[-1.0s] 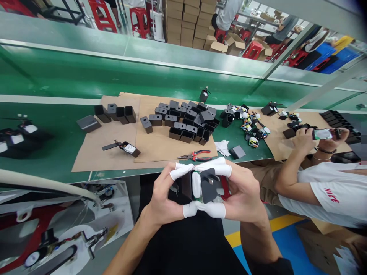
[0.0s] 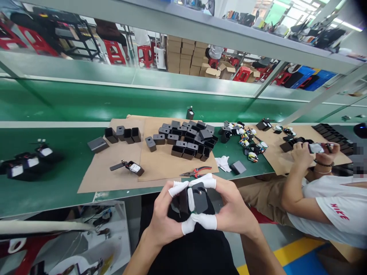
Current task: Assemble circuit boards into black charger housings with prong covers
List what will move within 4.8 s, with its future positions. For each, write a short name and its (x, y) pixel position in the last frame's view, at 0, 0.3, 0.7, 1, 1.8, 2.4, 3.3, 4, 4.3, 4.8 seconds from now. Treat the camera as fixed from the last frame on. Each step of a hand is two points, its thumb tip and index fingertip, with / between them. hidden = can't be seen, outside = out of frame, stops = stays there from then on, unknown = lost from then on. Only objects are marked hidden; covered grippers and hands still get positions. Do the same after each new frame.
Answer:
black charger housing: (183, 202) (176, 203) (170, 209) (163, 203) (172, 209) (180, 205) (182, 188) (175, 192) (176, 188) (165, 188)
circuit board with attached prong cover: (193, 199) (185, 200) (174, 202) (165, 181) (183, 199) (187, 200) (180, 171) (172, 173) (179, 184) (176, 179)
left hand: (195, 214)/(189, 185) (189, 214)/(182, 184) (180, 218)/(171, 185) (148, 194)/(167, 186) (179, 212)/(169, 193) (181, 214)/(176, 194) (173, 184)/(175, 179) (180, 196)/(173, 180) (180, 198)/(166, 178) (168, 193)/(169, 176)
right hand: (193, 218)/(191, 189) (184, 217)/(182, 188) (177, 227)/(175, 187) (174, 220)/(174, 186) (189, 187)/(193, 184) (201, 184)/(203, 179) (186, 198)/(189, 171) (180, 200)/(185, 172) (172, 202)/(182, 173) (172, 186)/(172, 173)

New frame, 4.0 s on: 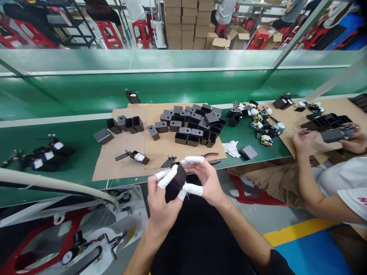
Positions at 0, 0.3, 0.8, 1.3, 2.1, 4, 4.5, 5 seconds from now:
black charger housing: (176, 181) (177, 177) (167, 177) (163, 171) (159, 188) (180, 200) stops
circuit board with attached prong cover: (172, 163) (180, 173) (178, 168) (172, 165) (173, 177) hidden (192, 197) (190, 197)
left hand: (182, 185)/(173, 170) (183, 186)/(165, 168) (171, 182)/(171, 165) (168, 175)/(167, 160) (175, 202)/(160, 174) (193, 207)/(181, 182) stops
right hand: (181, 190)/(186, 160) (172, 192)/(184, 161) (173, 175)/(173, 161) (167, 159)/(169, 157) (178, 197)/(181, 152) unknown

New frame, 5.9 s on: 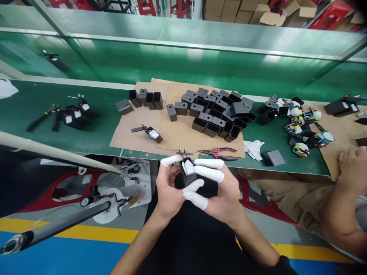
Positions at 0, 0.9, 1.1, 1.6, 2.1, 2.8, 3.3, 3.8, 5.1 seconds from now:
black charger housing: (189, 173) (203, 144) (201, 144) (197, 145) (194, 146) (188, 147) (189, 148) (179, 159) (188, 183)
circuit board with attached prong cover: (188, 165) (200, 132) (199, 134) (190, 138) (187, 140) (182, 141) (182, 141) (175, 148) (196, 180)
left hand: (202, 182)/(181, 159) (173, 161)/(164, 152) (174, 161)/(168, 153) (177, 146)/(174, 142) (174, 147)/(173, 144) (174, 147)/(173, 144) (174, 149)/(174, 145) (181, 168)/(168, 155) (184, 193)/(196, 168)
right hand: (187, 190)/(194, 167) (207, 142)/(205, 141) (206, 143)/(202, 144) (192, 147)/(197, 140) (189, 151)/(187, 147) (188, 151)/(187, 150) (187, 150)/(189, 149) (186, 155)/(182, 154) (216, 156)/(222, 157)

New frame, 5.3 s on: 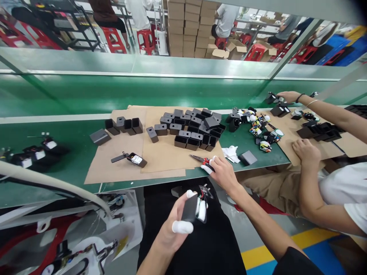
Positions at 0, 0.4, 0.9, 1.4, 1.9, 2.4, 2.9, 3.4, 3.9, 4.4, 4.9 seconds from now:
black charger housing: (191, 209) (198, 219) (177, 214) (158, 196) (157, 198) (163, 198) (168, 193) (171, 181) (177, 172) (169, 165) (162, 182)
circuit board with attached prong cover: (202, 209) (205, 209) (184, 188) (167, 191) (170, 188) (175, 190) (177, 191) (178, 179) (186, 166) stops
red-handled pliers: (206, 162) (205, 163) (203, 164) (201, 172) (198, 191) (198, 190) (199, 192) (203, 180) (208, 167) (210, 163) (214, 160)
left hand: (191, 229)/(195, 192) (193, 227)/(203, 207) (166, 214)/(186, 208) (165, 202)/(159, 192) (161, 197)/(160, 185) (159, 199)/(162, 190) (159, 199)/(167, 187) (163, 182)/(165, 178) (183, 174)/(179, 168) (183, 167)/(174, 161) (154, 174)/(168, 163)
right hand: (204, 166)/(209, 168) (207, 166)/(210, 170) (202, 169)/(204, 168) (203, 180)/(209, 184) (202, 202)/(209, 203) (201, 201)/(207, 200) (197, 202)/(204, 193) (205, 185)/(208, 178) (206, 168)/(220, 168) (208, 163)/(225, 167) (217, 164)/(221, 170)

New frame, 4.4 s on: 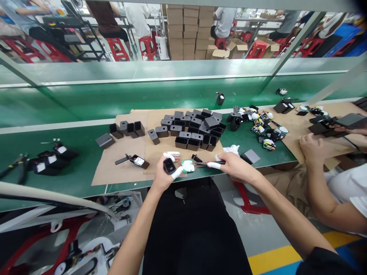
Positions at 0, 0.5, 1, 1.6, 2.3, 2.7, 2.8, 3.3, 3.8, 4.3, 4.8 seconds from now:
black charger housing: (169, 166) (162, 183) (178, 228) outside outside (185, 246) (191, 240) (159, 169) (163, 166) (165, 163) (168, 164)
left hand: (183, 167)/(175, 162) (154, 175)/(168, 164) (163, 220)/(182, 190) outside/(193, 241) outside (183, 262)/(205, 228) (196, 267)/(211, 225) (170, 170)/(163, 162) (174, 170)/(162, 155) (169, 167)/(162, 155) (169, 171)/(163, 158)
right hand: (208, 163)/(226, 167) (217, 163)/(222, 170) (200, 194)/(198, 184) (213, 233)/(210, 236) (210, 253)/(204, 262) (217, 213)/(208, 221) (217, 209)/(208, 215) (189, 174)/(194, 163) (181, 170)/(180, 157) (178, 167)/(184, 154) (180, 168)/(185, 154)

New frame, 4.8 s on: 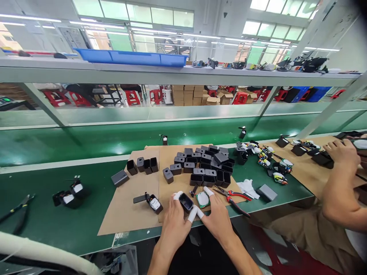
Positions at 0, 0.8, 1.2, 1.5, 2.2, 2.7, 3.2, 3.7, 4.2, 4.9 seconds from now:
black charger housing: (186, 202) (185, 205) (186, 206) (188, 210) (214, 242) (216, 247) (215, 245) (213, 243) (212, 243) (217, 247)
circuit board with attached prong cover: (203, 199) (210, 199) (207, 201) (214, 200) (238, 250) (232, 251) (229, 247) (227, 245) (223, 243) (240, 250)
left hand: (187, 211)/(181, 194) (192, 207)/(184, 197) (193, 208)/(185, 197) (198, 217)/(190, 199) (220, 260)/(213, 219) (224, 262)/(220, 222) (223, 258)/(220, 222) (223, 256)/(219, 221) (222, 257)/(217, 222) (225, 268)/(217, 224)
right hand: (199, 206)/(203, 190) (209, 200)/(207, 198) (205, 208)/(207, 199) (211, 205)/(209, 198) outside/(240, 225) outside/(236, 234) outside/(236, 230) outside/(236, 227) (228, 274)/(227, 228) (245, 273)/(244, 231)

